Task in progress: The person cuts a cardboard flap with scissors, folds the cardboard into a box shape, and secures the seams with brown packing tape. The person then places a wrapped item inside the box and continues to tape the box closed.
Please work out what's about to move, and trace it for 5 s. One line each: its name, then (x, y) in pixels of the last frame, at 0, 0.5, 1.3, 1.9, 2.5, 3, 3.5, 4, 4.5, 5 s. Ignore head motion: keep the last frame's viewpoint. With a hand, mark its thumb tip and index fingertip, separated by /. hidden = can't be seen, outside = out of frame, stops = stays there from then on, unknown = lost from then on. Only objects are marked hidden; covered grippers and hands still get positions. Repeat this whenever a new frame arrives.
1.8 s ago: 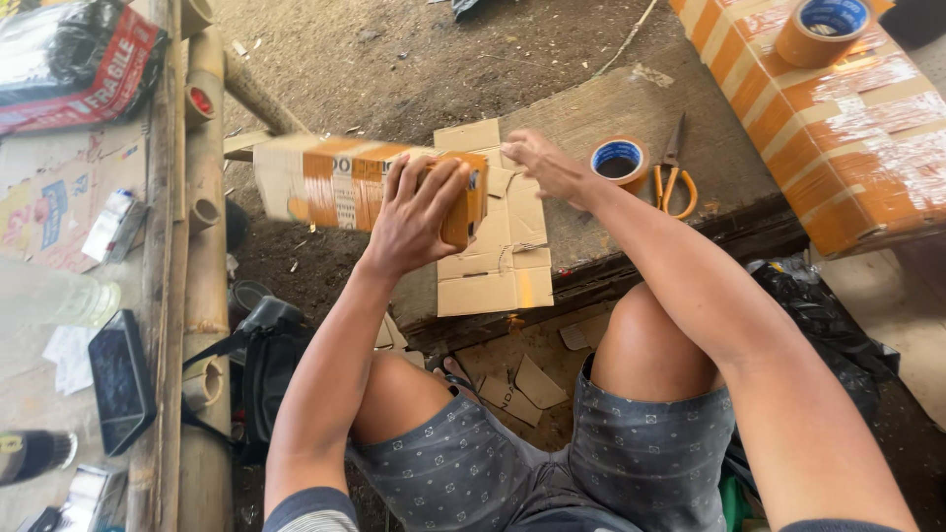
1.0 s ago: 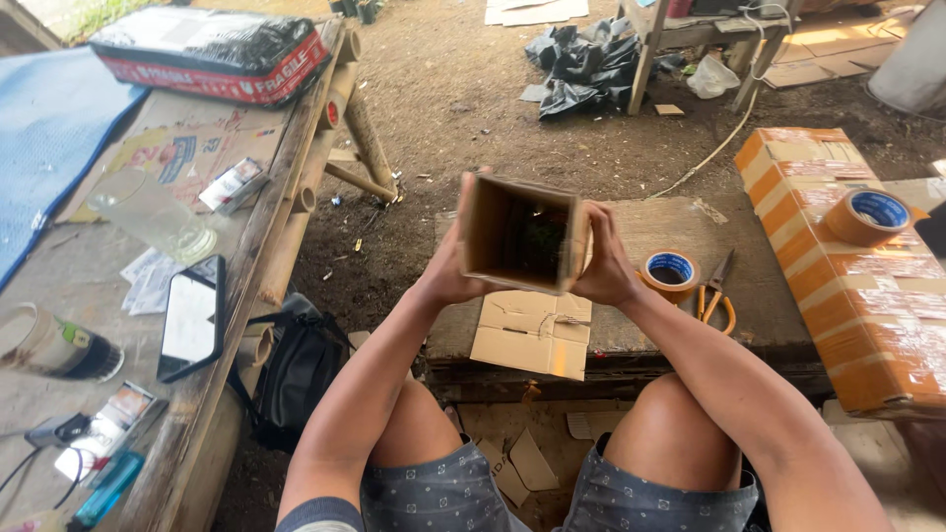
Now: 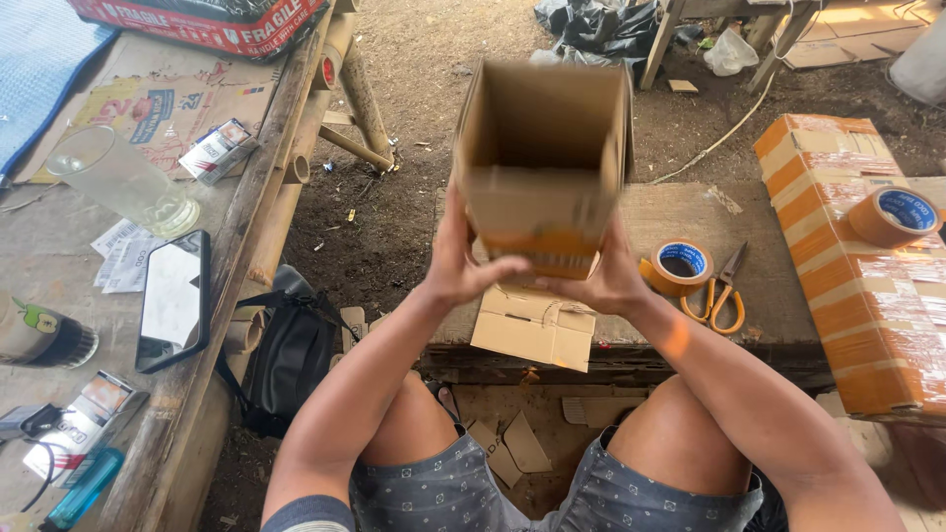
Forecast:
tall cardboard box with orange tape: (541, 170) (561, 255) (455, 134) (476, 141) (508, 192) (544, 255) (552, 228) (515, 214) (575, 226) (530, 215)
flat cardboard sheet: (535, 322) (535, 322) (537, 269) (450, 313) (395, 276) (398, 265) stops
left hand: (530, 273)/(488, 168) (541, 290)/(513, 184) (488, 206)/(391, 148) (495, 223)/(405, 140) (497, 247)/(409, 164) (505, 305)/(476, 203) (469, 179)/(479, 157) (508, 223)/(462, 147) (542, 294)/(522, 177) (532, 237)/(471, 153)
right hand: (551, 273)/(571, 201) (591, 246)/(595, 193) (572, 277)/(590, 262) (492, 267)/(483, 266) (475, 266)/(473, 240) (550, 332)/(539, 271) (574, 262)/(557, 227) (576, 229)/(556, 211) (572, 291)/(608, 201) (548, 304)/(545, 231)

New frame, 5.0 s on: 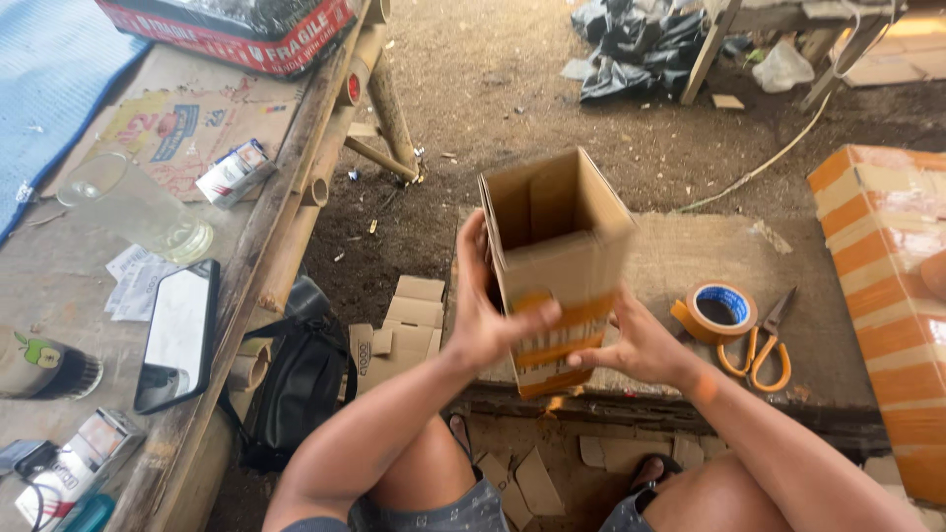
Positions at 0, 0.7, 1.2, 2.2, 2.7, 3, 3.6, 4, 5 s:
tall cardboard box with orange tape: (554, 273) (617, 398) (632, 394) (705, 350) (694, 379) (645, 305) (628, 386) (647, 232) (626, 392)
left hand: (555, 314)/(491, 205) (552, 476)/(562, 376) (551, 442)/(552, 348) (573, 356)/(580, 255) (571, 372)/(573, 275) (548, 372)/(550, 256) (552, 368)/(553, 289) (568, 326)/(551, 228) (560, 341)/(554, 232)
right hand: (570, 367)/(571, 283) (617, 367)/(617, 293) (633, 349)/(629, 277) (640, 332)/(651, 278) (666, 312)/(671, 262) (626, 346)/(629, 296) (625, 317)/(667, 286) (615, 297)/(610, 250) (640, 340)/(658, 299)

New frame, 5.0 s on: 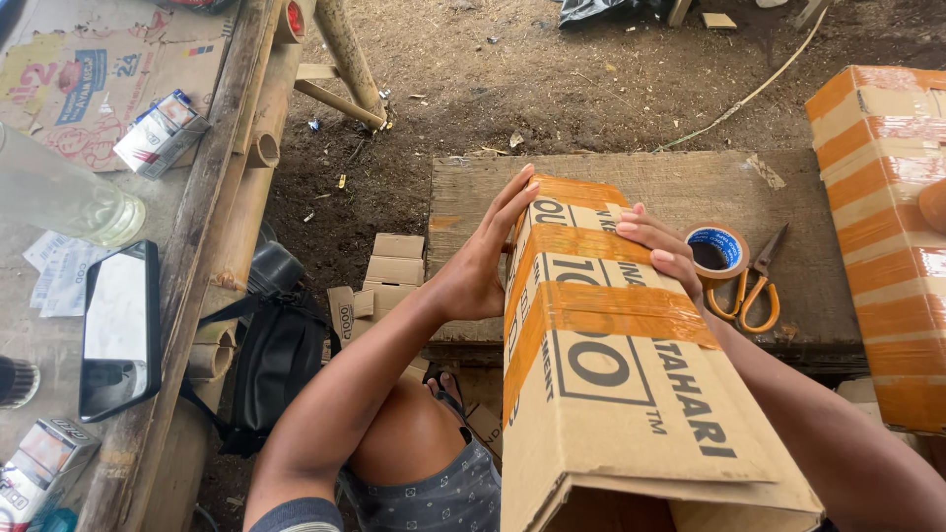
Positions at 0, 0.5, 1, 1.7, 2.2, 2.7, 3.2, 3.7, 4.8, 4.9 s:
tall cardboard box with orange tape: (621, 355) (595, 355) (620, 353) (640, 352) (635, 347) (638, 353) (634, 351) (607, 360) (526, 193) (536, 196)
left hand: (548, 302)/(538, 184) (554, 307)/(532, 193) (557, 306)/(535, 190) (557, 303)/(535, 190) (555, 307)/(534, 190) (555, 307)/(533, 191) (555, 306)/(533, 190) (554, 306)/(530, 191) (525, 241)/(459, 140) (536, 247)/(486, 152)
right hand: (634, 298)/(655, 254) (611, 328)/(664, 238) (638, 299)/(669, 238) (666, 274)/(659, 239) (668, 274)/(665, 236) (663, 287)/(668, 229) (656, 276)/(663, 237) (617, 302)/(649, 254) (536, 283)/(565, 179) (562, 280)/(570, 191)

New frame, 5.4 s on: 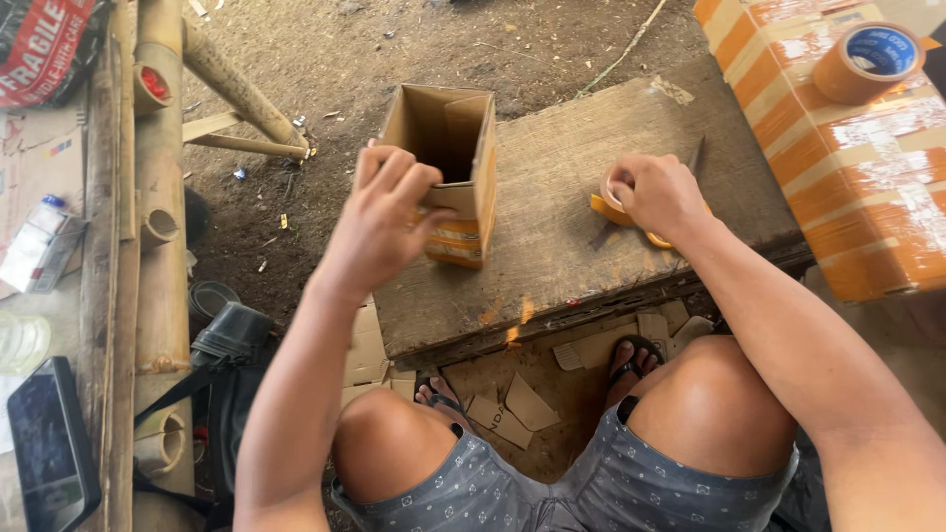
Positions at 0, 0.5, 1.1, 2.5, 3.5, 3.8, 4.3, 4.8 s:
tall cardboard box with orange tape: (445, 174) (435, 176) (419, 173) (446, 271) (413, 185) (412, 183) (423, 162) (423, 162)
black smartphone: (53, 446) (53, 446) (53, 446) (53, 446) (53, 446) (53, 446) (53, 446) (30, 412)
small dark cutter blade: (600, 236) (594, 242) hidden hidden (532, 150) (504, 182) (535, 153) (538, 174)
left hand: (451, 216)/(434, 185) (441, 192)/(453, 168) (436, 176)/(442, 154) (442, 330)/(456, 327) (434, 219)/(433, 208) (441, 211)/(450, 194) (396, 213)/(393, 194) (99, 417)/outside
right hand: (611, 190)/(612, 182) (605, 228)/(604, 232) (595, 227)/(582, 230) (602, 237)/(593, 227) (544, 164)/(545, 155) (519, 197)/(523, 194) (538, 181)/(553, 199) (524, 203)/(538, 185)

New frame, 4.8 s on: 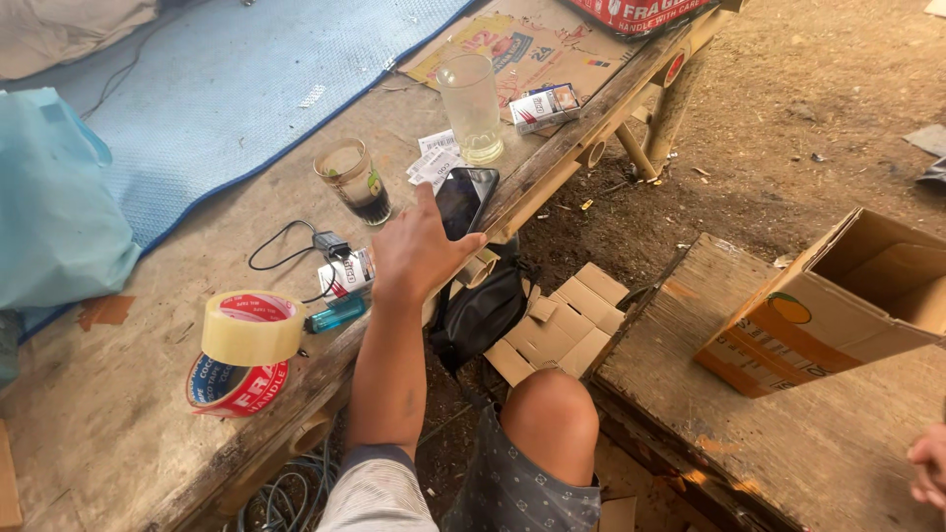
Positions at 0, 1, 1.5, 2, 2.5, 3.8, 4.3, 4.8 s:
black smartphone: (464, 202) (783, 412) (778, 412) (770, 421) (773, 423) (772, 415) (770, 423) (773, 424)
left hand: (484, 239)/(417, 185) (731, 458)/(747, 366) (727, 448)/(767, 375) (724, 440)/(792, 402) (721, 444)/(791, 404) (720, 453)/(784, 394) (711, 437)/(795, 406) (717, 443)/(796, 407)
right hand: (861, 422)/(900, 426) (850, 470)/outside (841, 446)/(923, 460) (844, 432)/(912, 450) (856, 430)/(920, 449) (847, 435)/(912, 446) (840, 430)/(901, 451) (848, 434)/(904, 448)

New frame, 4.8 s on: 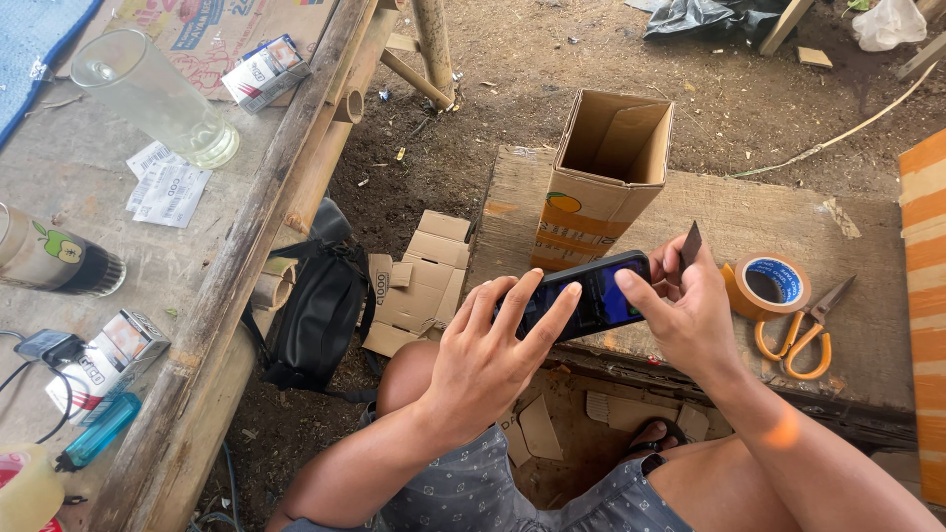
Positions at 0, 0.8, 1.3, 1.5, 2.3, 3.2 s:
black smartphone: (575, 300) (569, 295) (571, 295) (569, 294) (569, 292) (201, 227)
small dark cutter blade: (690, 247) (693, 247) (692, 249) (697, 247) (702, 244) (726, 235)
left hand: (540, 340)/(573, 285) (541, 341)/(565, 280) (541, 342)/(563, 280) (542, 342)/(564, 279) (540, 341)/(562, 276) (244, 259)/(134, 248)
right hand: (628, 279)/(665, 271) (628, 282)/(667, 266) (617, 291)/(666, 268) (630, 278)/(668, 264) (634, 272)/(670, 257) (732, 243)/(703, 257)

